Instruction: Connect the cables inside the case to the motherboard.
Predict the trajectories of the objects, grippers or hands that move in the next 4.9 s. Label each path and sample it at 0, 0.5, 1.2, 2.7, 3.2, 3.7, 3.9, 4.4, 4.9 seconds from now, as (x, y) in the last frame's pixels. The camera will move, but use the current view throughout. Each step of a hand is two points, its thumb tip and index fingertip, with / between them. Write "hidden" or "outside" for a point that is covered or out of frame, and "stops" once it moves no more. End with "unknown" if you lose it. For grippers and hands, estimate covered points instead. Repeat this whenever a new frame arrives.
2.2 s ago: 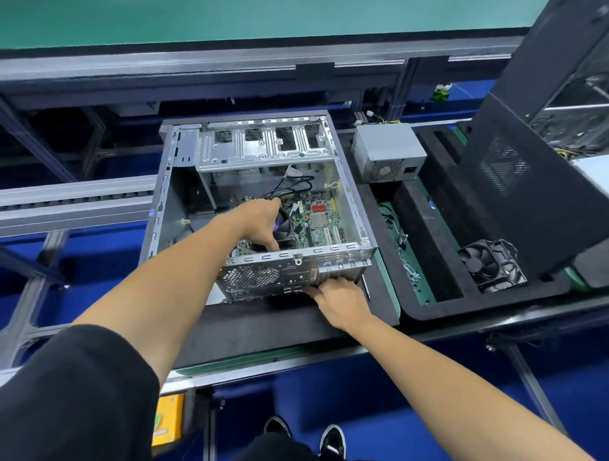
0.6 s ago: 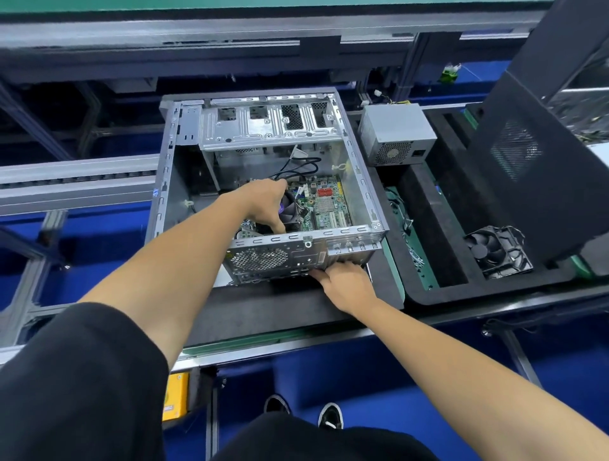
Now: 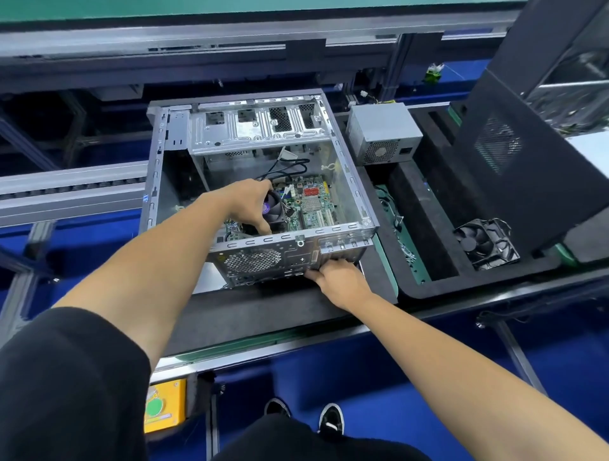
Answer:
black cable bundle: (284, 168) (284, 168) (284, 168) (284, 168) (284, 168) (267, 173) (261, 182) (264, 173) (247, 161)
left hand: (271, 232)/(264, 199) (274, 230)/(267, 194) (279, 233)/(269, 199) (275, 231)/(268, 195) (280, 232)/(270, 198) (258, 178)/(253, 177) (252, 185)/(243, 187) (258, 188)/(253, 198) (220, 172)/(217, 181)
right hand: (306, 269)/(324, 276) (307, 269)/(327, 282) (304, 269)/(324, 275) (307, 268)/(326, 276) (305, 269)/(326, 275) (291, 303)/(301, 312) (274, 185)/(276, 193) (272, 234)/(261, 190) (271, 237)/(263, 199)

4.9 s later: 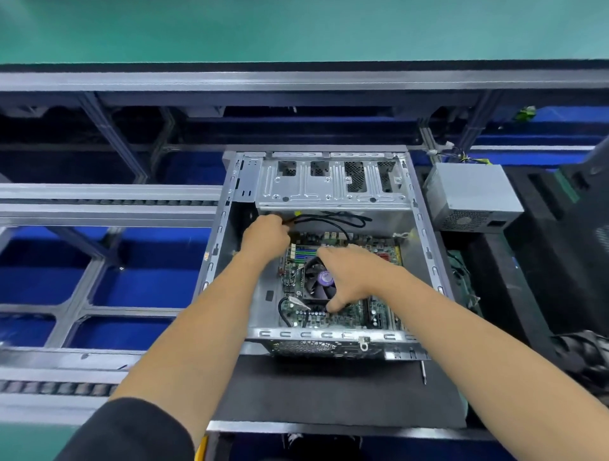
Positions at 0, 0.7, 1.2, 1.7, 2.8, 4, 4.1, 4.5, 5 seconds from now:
black cable bundle: (312, 218) (310, 223) (312, 226) (309, 233) (309, 236) (312, 232) stops
left hand: (283, 225)/(278, 234) (284, 227)/(274, 233) (286, 229)/(275, 231) (285, 275)/(272, 266) (277, 270)/(274, 268) (277, 260)/(274, 257) (276, 262)/(273, 259) (279, 260)/(278, 256) (274, 266)/(276, 260)

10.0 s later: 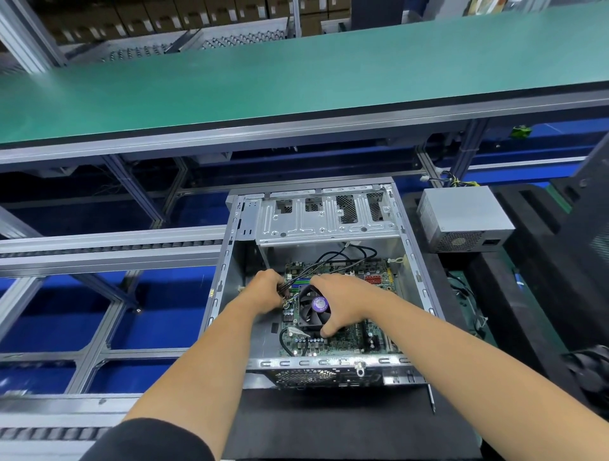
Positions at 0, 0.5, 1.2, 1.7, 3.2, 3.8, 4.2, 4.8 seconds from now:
green motherboard with cooler fan: (335, 308) (335, 308) (336, 308) (335, 308) (339, 310) (339, 316) (349, 311) (350, 309)
black cable bundle: (312, 266) (311, 265) (312, 266) (312, 266) (315, 266) (331, 265) (329, 272) (329, 272)
left hand: (279, 300)/(285, 299) (278, 299)/(285, 299) (281, 304)/(285, 300) (280, 300)/(285, 299) (278, 294)/(286, 297) (332, 312)/(331, 294) (333, 336)/(335, 296) (325, 332)/(329, 300)
right hand: (321, 333)/(314, 286) (320, 333)/(316, 288) (319, 331)/(313, 284) (320, 332)/(315, 287) (326, 337)/(319, 292) (340, 315)/(344, 303) (377, 308)/(378, 313) (365, 347)/(367, 341)

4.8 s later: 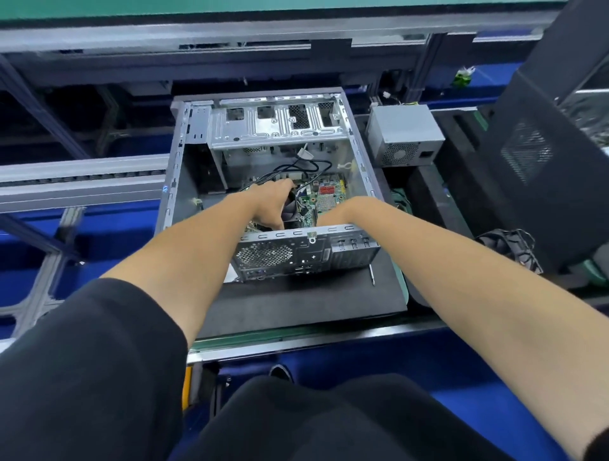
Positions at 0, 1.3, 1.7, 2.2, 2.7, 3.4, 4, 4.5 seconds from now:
left hand: (281, 229)/(284, 199) (297, 237)/(293, 196) (298, 236)/(296, 197) (301, 236)/(295, 193) (289, 238)/(293, 196) (289, 239)/(291, 200) stops
right hand: (317, 236)/(319, 232) (323, 240)/(333, 236) (316, 240)/(328, 237) (316, 241)/(317, 246) (319, 241)/(328, 242) (314, 247)/(327, 248) (315, 237)/(318, 243) (316, 237)/(324, 245)

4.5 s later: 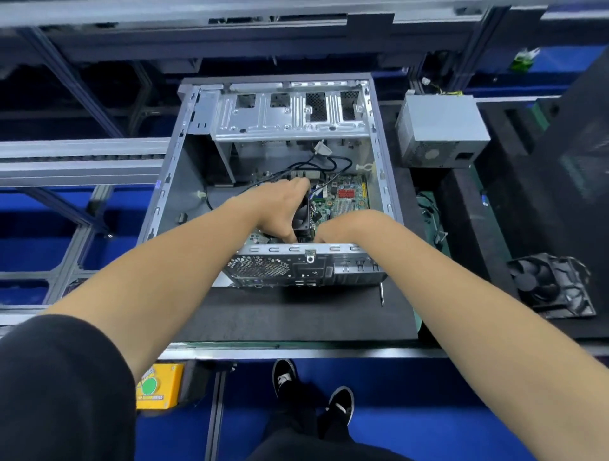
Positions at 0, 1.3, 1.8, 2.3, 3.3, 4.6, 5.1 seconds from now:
left hand: (293, 245)/(296, 202) (300, 245)/(301, 198) (304, 242)/(302, 196) (289, 202)/(279, 183) (277, 226)/(266, 201) (293, 247)/(297, 202) (290, 242)/(290, 202)
right hand: (320, 247)/(329, 257) (325, 246)/(327, 254) (319, 254)/(318, 262) (331, 242)/(340, 246) (326, 249)/(329, 259) (321, 256)/(329, 259) (324, 259)/(328, 260)

